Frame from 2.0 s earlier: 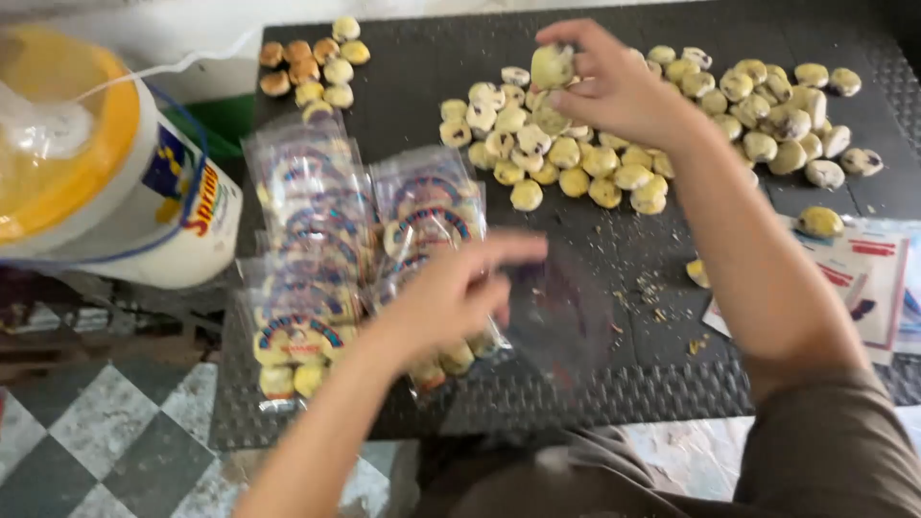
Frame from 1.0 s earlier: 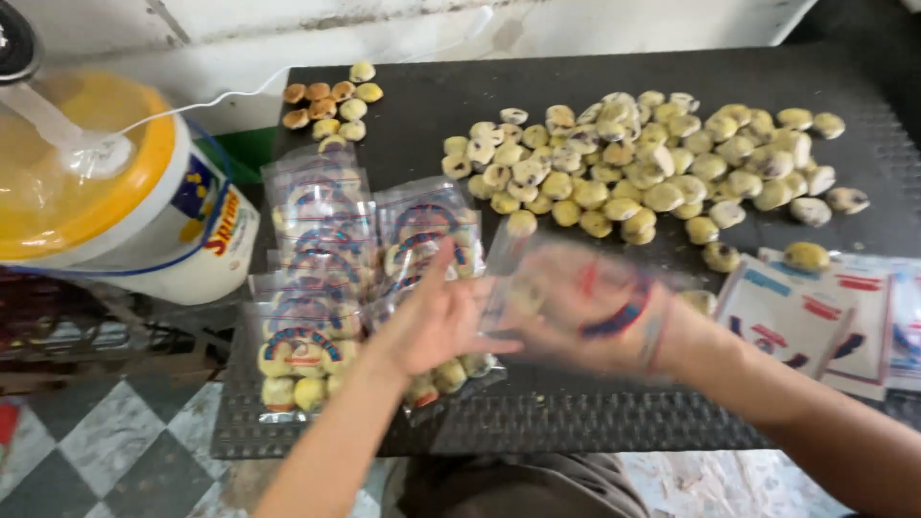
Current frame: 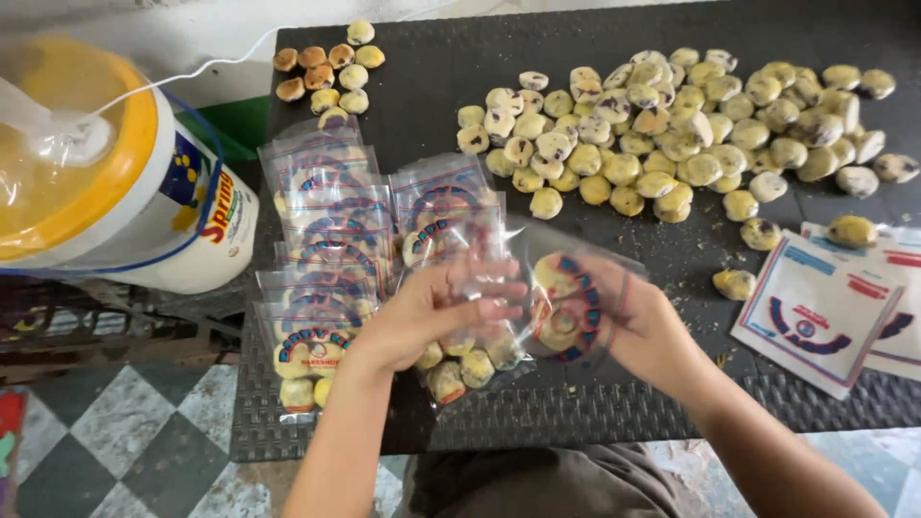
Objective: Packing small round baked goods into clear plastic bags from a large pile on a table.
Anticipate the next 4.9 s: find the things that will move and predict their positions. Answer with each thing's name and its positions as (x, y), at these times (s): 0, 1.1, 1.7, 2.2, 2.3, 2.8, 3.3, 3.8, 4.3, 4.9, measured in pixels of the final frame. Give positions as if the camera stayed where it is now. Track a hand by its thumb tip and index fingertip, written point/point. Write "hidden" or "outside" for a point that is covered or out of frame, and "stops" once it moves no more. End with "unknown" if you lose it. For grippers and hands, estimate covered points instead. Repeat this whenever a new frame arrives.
clear printed plastic bag: (568, 302) (590, 322) (609, 335) (608, 340) (606, 347) (530, 302) (485, 256) (592, 311) (539, 334) (445, 275)
handful of round yellow pastries: (555, 295) (541, 346) (549, 339) (538, 342) (533, 350) (477, 329) (448, 302) (525, 340) (483, 345) (416, 296)
round pale yellow pastry: hidden hidden hidden hidden hidden hidden (565, 153) (556, 284) (480, 306) (375, 261)
left hand: (502, 313)/(519, 273) (535, 329)/(566, 301) (554, 378)/(572, 345) (555, 361)/(567, 338) (552, 351)/(568, 340) (488, 316)/(511, 299) (445, 276)/(453, 251) (547, 328)/(559, 294) (497, 323)/(489, 325) (407, 292)/(410, 242)
right hand: (573, 319)/(556, 266) (615, 353)/(558, 318) (584, 371)/(567, 306) (562, 352)/(543, 311) (560, 362)/(533, 325) (611, 287)/(594, 281) (557, 164)/(537, 143) (590, 305)/(573, 264) (544, 363)/(518, 298) (549, 159)/(549, 145)

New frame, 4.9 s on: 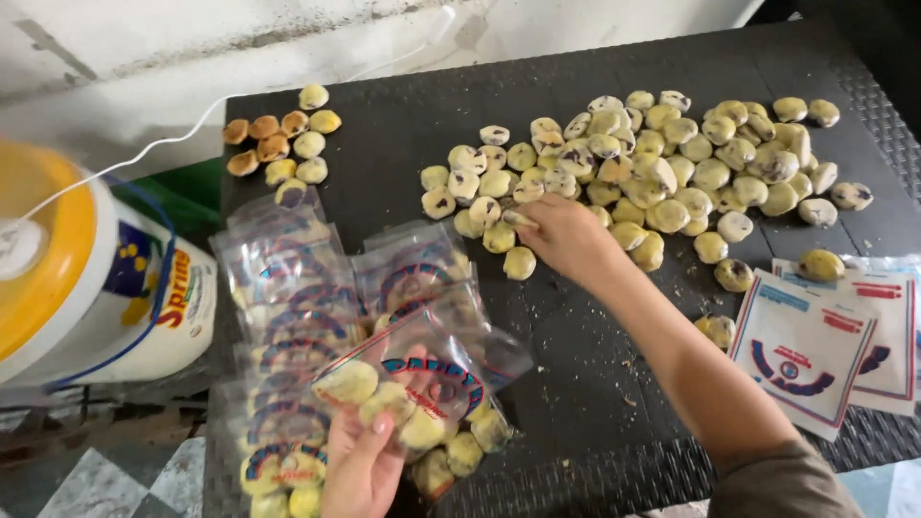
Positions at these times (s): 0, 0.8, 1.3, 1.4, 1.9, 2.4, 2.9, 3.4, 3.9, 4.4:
clear printed plastic bag: (424, 386) (564, 426) (444, 356) (433, 352) (472, 406) (497, 437) (450, 378) (452, 396) (498, 451) (470, 404)
handful of round yellow pastries: (396, 414) (493, 462) (406, 396) (400, 391) (426, 456) (453, 470) (405, 404) (432, 452) (473, 498) (433, 467)
round pale yellow pastry: (347, 381) (483, 393) (363, 353) (358, 351) (392, 400) (417, 426) (377, 383) (384, 415) (433, 452) hidden
round pale yellow pastry: (518, 220) (545, 469) (459, 388) (452, 385) (489, 451) (512, 471) (499, 453) (487, 435) (531, 491) hidden
round pale yellow pastry: hidden hidden (479, 212) (477, 213) (524, 393) (516, 435) (476, 397) (488, 410) (542, 470) hidden
round pale yellow pastry: hidden hidden hidden hidden (444, 199) (444, 199) (452, 179) (546, 331) (473, 435) hidden
left hand: (385, 417)/(384, 348) (502, 425)/(518, 383) (379, 373)/(401, 328) (371, 373)/(397, 330) (456, 466)/(438, 377) (478, 456)/(480, 416) (434, 392)/(449, 355) (449, 432)/(439, 369) (504, 477)/(499, 411) (450, 468)/(446, 394)
right hand: (520, 230)/(518, 214) (566, 472)/(525, 445) (463, 237)/(476, 196) (469, 229)/(472, 199) (582, 396)/(543, 350) (561, 428)/(512, 411) (447, 204)/(446, 180) (573, 325)/(551, 296) (539, 429)/(497, 402) (527, 385)/(490, 371)

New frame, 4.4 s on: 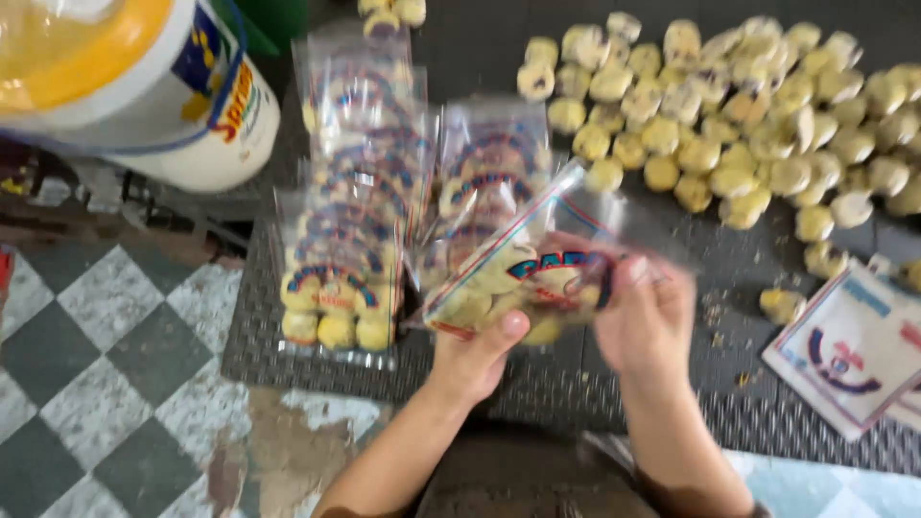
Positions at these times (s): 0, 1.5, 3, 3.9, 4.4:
clear printed plastic bag: (554, 266) (474, 288) (477, 281) stops
handful of round yellow pastries: (497, 314) hidden (473, 319) stops
left hand: (520, 316)/(526, 253) (501, 359)/(504, 315) (488, 341)/(506, 303) (523, 360)/(518, 308) (521, 359)/(515, 307)
right hand: (629, 261)/(580, 244) (484, 240)/(483, 239) (566, 310)/(551, 253) (558, 285)/(548, 253) (572, 273)/(564, 242)

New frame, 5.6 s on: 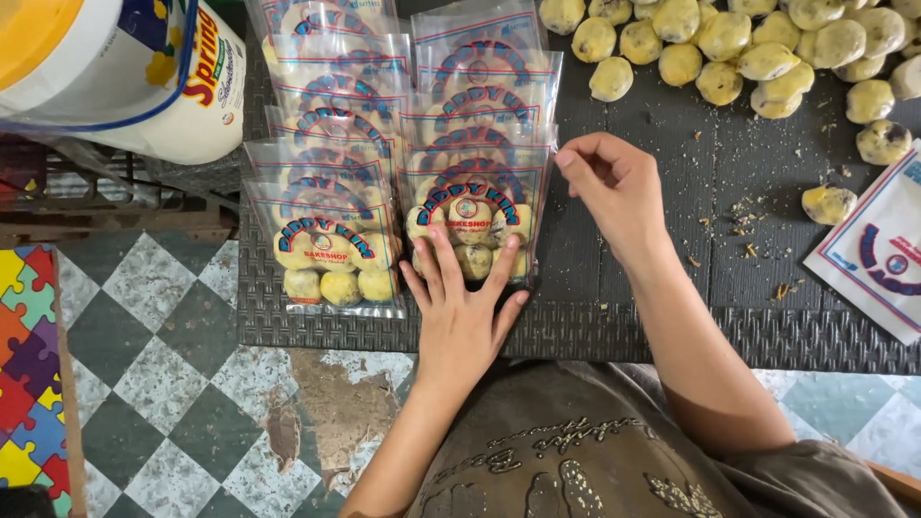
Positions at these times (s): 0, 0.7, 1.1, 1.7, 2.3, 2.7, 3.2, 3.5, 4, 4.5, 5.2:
clear printed plastic bag: (879, 248) (879, 248) (879, 248) outside outside (744, 257) (669, 401) (690, 381) (686, 312) (716, 251) (714, 241)
left hand: (529, 292)/(517, 239) (529, 292)/(515, 242) (534, 324)/(524, 296) (607, 325)/(622, 288) (684, 323)/(701, 306) (683, 281)/(679, 283) (662, 364)/(606, 357) (658, 298)/(661, 290) (646, 239)/(637, 279) (658, 223)/(698, 209) (648, 246)/(684, 227)
right hand: (566, 153)/(558, 161) (563, 157)/(557, 163) outside (877, 239)/(880, 272) outside (777, 215)/(733, 267) (765, 362)/(736, 342) (767, 348)/(774, 358) (719, 283)/(785, 291) outside (585, 30)/outside

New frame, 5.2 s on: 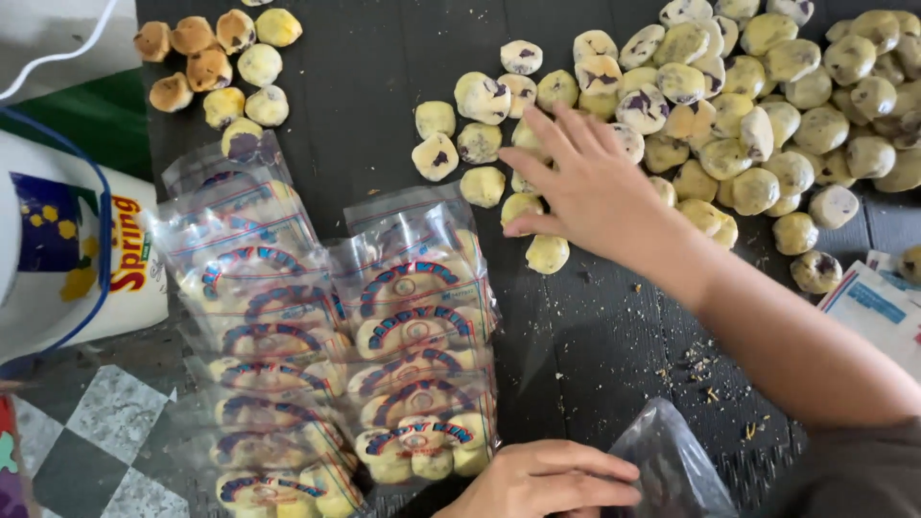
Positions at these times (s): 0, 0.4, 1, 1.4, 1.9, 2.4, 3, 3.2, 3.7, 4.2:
clear printed plastic bag: (669, 468) outside outside outside outside (655, 477) (647, 422) (613, 372) (633, 484) (510, 460)
handful of purple-flecked yellow pastries: hidden (544, 312) (568, 360) (570, 369) (623, 348) outside (709, 456) (651, 468) (537, 492) (447, 515)
round yellow pastry: (547, 253) (571, 343) (604, 401) stops
oval pale yellow pastry: hidden (552, 250) (586, 280) stops
left hand: (600, 511)/(633, 497) outside outside outside outside (634, 426)/(678, 397) outside outside outside/(546, 445) (447, 503)/(451, 465)
right hand: (504, 231)/(501, 146) (531, 330)/(533, 269) (604, 346)/(542, 335) (592, 353)/(565, 327) (630, 363)/(626, 341) (919, 412)/outside (730, 483)/(729, 450) (725, 473)/(715, 447) outside/(550, 459) (626, 414)/(645, 421)

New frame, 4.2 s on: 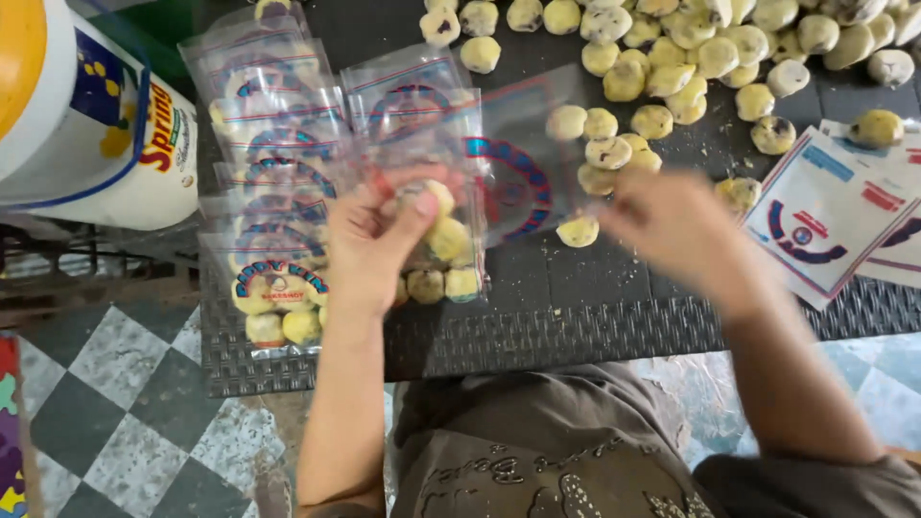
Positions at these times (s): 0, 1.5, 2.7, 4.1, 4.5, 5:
clear printed plastic bag: (489, 165) (525, 281) (554, 305) (550, 321) (518, 310) (487, 314)
handful of purple-flecked yellow pastries: (436, 219) (463, 290) (488, 305) (492, 323) (462, 314) (431, 310)
round yellow pastry: (578, 230) (578, 230) (578, 230) (578, 230) (578, 230) (665, 179)
purple-flecked pale pastry: (607, 152) (607, 152) (543, 350) (545, 365) (529, 349) (503, 357)
round yellow pastry: (630, 147) (630, 147) (630, 147) (542, 322) (550, 295) (515, 305)
left hand: (436, 200)/(441, 176) (474, 280)/(483, 260) (501, 313)/(516, 273) (531, 338)/(537, 295) (489, 327)/(504, 285) (442, 319)/(463, 279)
right hand: (596, 215)/(613, 230) (684, 205)/(661, 204) (571, 350)/(568, 332) (556, 341)/(540, 329) (598, 193)/(608, 156) (656, 207)/(666, 162)

